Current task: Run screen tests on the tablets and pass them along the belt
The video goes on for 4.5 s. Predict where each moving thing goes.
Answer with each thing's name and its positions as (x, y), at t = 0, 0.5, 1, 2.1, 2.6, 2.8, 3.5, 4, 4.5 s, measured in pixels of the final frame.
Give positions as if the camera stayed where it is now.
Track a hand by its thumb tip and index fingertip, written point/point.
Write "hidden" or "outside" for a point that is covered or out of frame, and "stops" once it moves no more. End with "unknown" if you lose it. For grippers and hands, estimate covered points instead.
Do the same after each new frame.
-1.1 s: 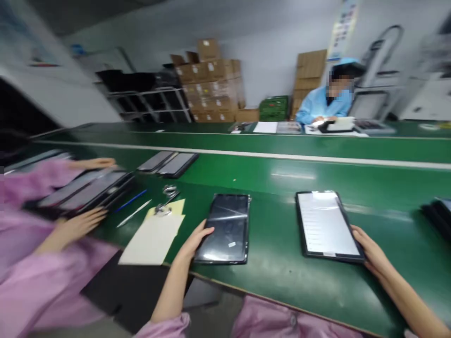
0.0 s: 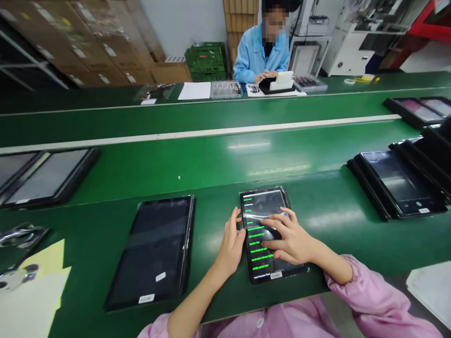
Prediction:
right hand: (273, 258)/(263, 246) (313, 208)/(290, 203) (294, 197)/(284, 190) (282, 194)/(273, 194) (289, 180)/(280, 189) (298, 174)/(277, 182) (291, 201)/(280, 203) (301, 197)/(288, 205) (300, 196)/(287, 201)

